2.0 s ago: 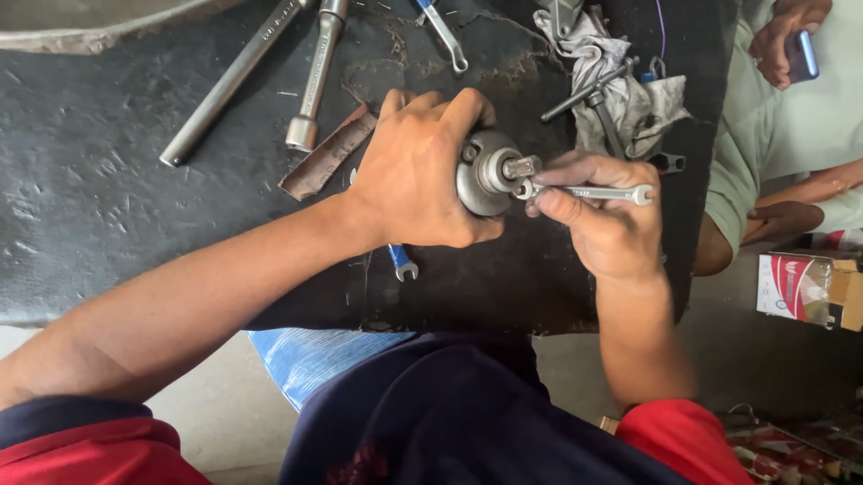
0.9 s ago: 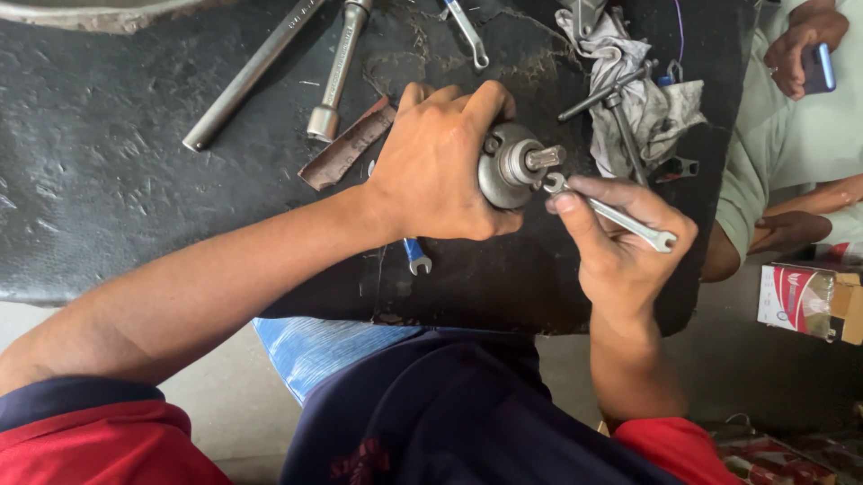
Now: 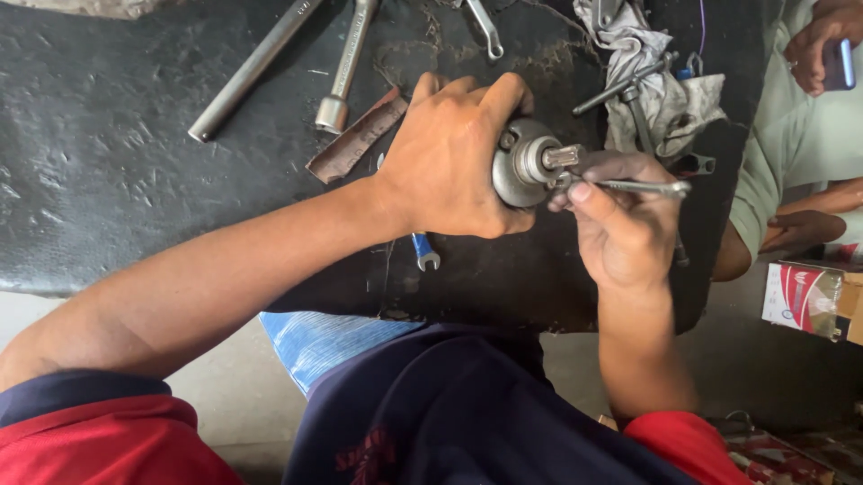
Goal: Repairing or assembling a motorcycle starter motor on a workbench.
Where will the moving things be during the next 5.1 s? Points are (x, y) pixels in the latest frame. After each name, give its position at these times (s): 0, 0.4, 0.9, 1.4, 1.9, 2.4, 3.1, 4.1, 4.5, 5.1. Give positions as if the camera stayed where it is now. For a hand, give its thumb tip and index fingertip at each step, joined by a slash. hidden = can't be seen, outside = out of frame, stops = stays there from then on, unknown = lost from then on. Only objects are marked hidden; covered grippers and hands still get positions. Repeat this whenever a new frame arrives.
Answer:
small silver open-end wrench: (624, 185) (604, 229) (566, 248) (620, 153) (584, 243) (564, 249) (642, 163) (638, 179) (629, 169) (586, 199)
right hand: (581, 192)/(592, 174) (575, 203)/(596, 197) (548, 210)/(567, 207) (602, 161)/(599, 137) (555, 207)/(576, 208) (553, 211)/(568, 209) (607, 178)/(608, 168) (638, 202)/(624, 178) (637, 186)/(629, 176) (593, 221)/(605, 197)

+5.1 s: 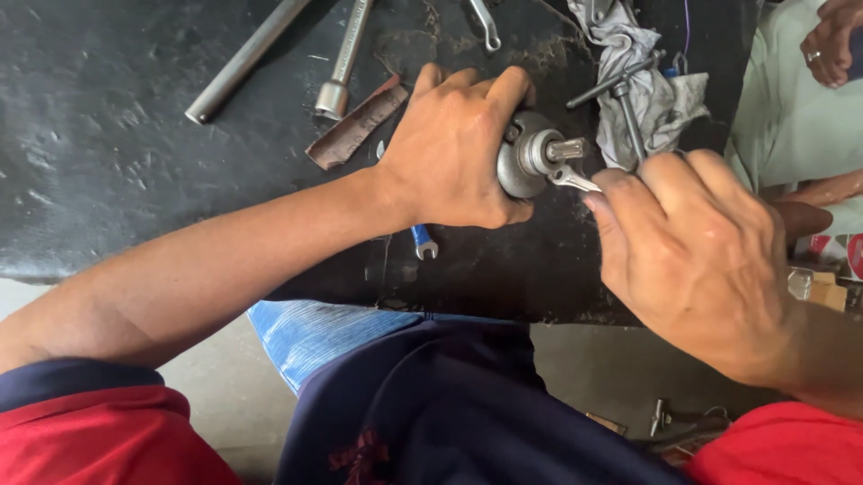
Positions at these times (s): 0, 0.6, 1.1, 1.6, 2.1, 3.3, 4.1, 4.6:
silver cylindrical starter motor: (523, 154) (518, 157) (520, 158) (518, 162) (519, 160) (519, 167) (511, 166) (509, 165)
small silver open-end wrench: (583, 183) (621, 187) (555, 255) stops
left hand: (517, 199)/(517, 102) (514, 205)/(515, 105) (523, 202)/(525, 108) (521, 209)/(526, 113) (519, 208)/(526, 105) (521, 209)/(536, 116) (512, 208)/(530, 120) (509, 207)/(522, 115)
right hand: (589, 206)/(601, 183) (618, 185)/(629, 174) (561, 182)/(581, 167) (554, 182)/(571, 171) (547, 183)/(573, 163) (542, 197)/(569, 175) (545, 194)/(570, 179) (535, 194)/(561, 169)

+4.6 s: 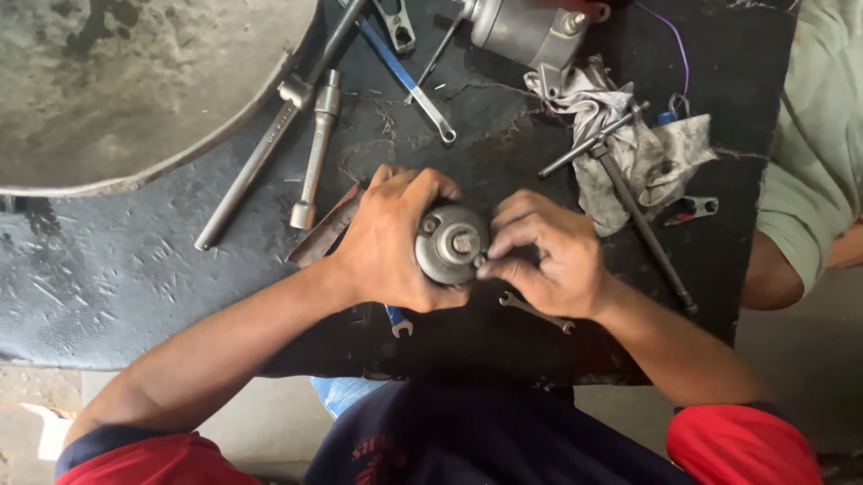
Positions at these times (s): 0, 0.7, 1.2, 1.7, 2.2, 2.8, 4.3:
silver cylindrical starter motor: (449, 244) (453, 246) (448, 240) (453, 239) (463, 224) (460, 224) (464, 231)
left hand: (460, 280)/(449, 199) (463, 288)/(450, 202) (458, 280)/(446, 199) (461, 281)/(448, 198) (449, 293)/(463, 166) (449, 292)/(460, 205) (405, 175)/(422, 169)
right hand: (478, 268)/(498, 243) (485, 285)/(516, 237) (504, 238)/(542, 204) (506, 238)/(544, 204) (493, 267)/(487, 194) (485, 277)/(520, 230) (455, 300)/(454, 219)

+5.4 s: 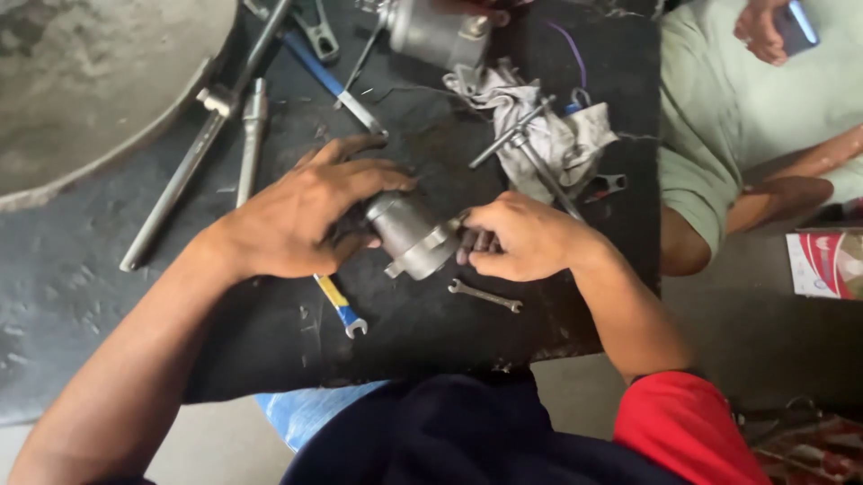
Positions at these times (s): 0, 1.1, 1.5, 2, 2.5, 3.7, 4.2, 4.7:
purple wire with red clip: (584, 84) (584, 84) (594, 101) (571, 57) outside (607, 12) (665, 115) outside
left hand: (364, 249)/(409, 183) (349, 166)/(358, 130) (359, 169)/(367, 130) (330, 66)/(309, 31) (408, 1)/outside (598, 49)/(553, 43) (538, 21)/outside outside
right hand: (474, 257)/(466, 247) outside (590, 131)/(594, 119) (564, 64)/(580, 51) outside (504, 185)/(459, 159) (603, 138)/(560, 111) outside

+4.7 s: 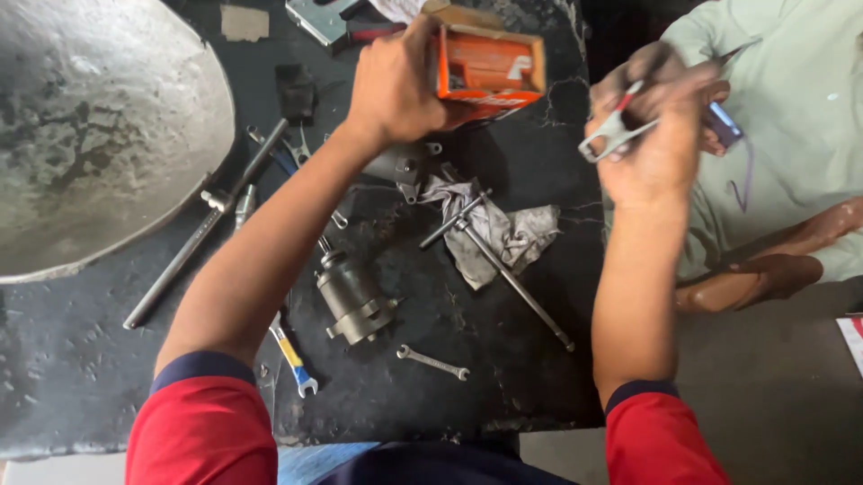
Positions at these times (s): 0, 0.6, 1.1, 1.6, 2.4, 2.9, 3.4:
orange Livfast battery in box: (488, 70) (437, 195) (465, 148) (474, 154) (453, 153) (418, 183) (418, 183)
purple wire with red clip: (641, 108) (592, 139) (646, 157) (617, 191) (612, 164) (579, 164) (582, 178)
grey wire with black clip: (299, 145) (299, 145) (299, 145) (299, 145) (299, 145) (308, 96) hidden
left hand: (464, 108)/(436, 37) (418, 230)/(389, 150) (445, 190)/(412, 107) (438, 201)/(413, 111) (436, 199)/(407, 114) (299, 147)/(287, 127) (252, 121)/(245, 126)
right hand: (717, 84)/(642, 94) (647, 117)/(605, 115) (556, 125)/(600, 72) (556, 184)/(579, 119) (520, 167)/(547, 114) (564, 189)/(554, 116) (683, 457)/(703, 431)

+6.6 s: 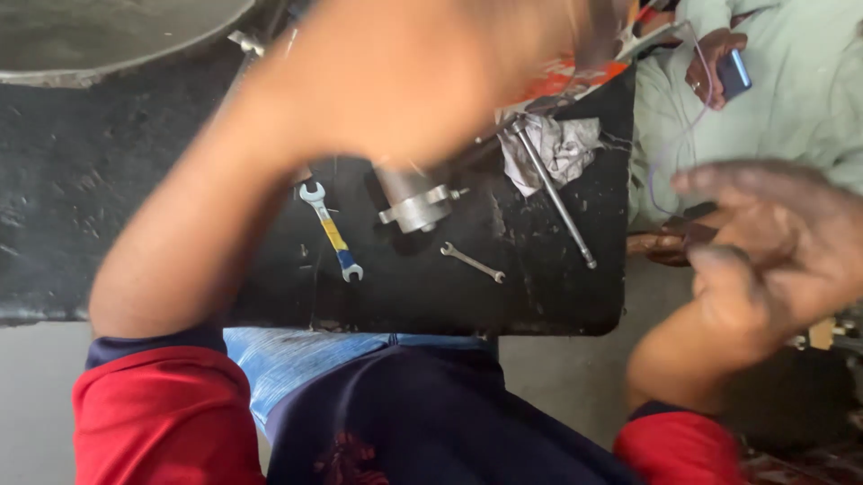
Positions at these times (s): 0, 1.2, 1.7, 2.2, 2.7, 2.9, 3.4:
purple wire with red clip: (704, 101) (704, 101) (704, 101) (704, 101) (649, 139) (646, 133) (655, 139)
grey wire with black clip: hidden (423, 97) (406, 99) (399, 91) (402, 93) (403, 99) (410, 106)
left hand: (530, 56)/(560, 39) (405, 228)/(446, 188) (419, 212)/(448, 176) (440, 214)/(449, 177) (412, 202)/(423, 168) (396, 206)/(407, 178) (391, 229)/(426, 192)
right hand: (677, 223)/(729, 160) (671, 228)/(696, 228) (623, 250)/(618, 237) (701, 279)/(704, 278) (638, 259)/(634, 267) (632, 248)/(622, 244) (540, 250)/(531, 245)

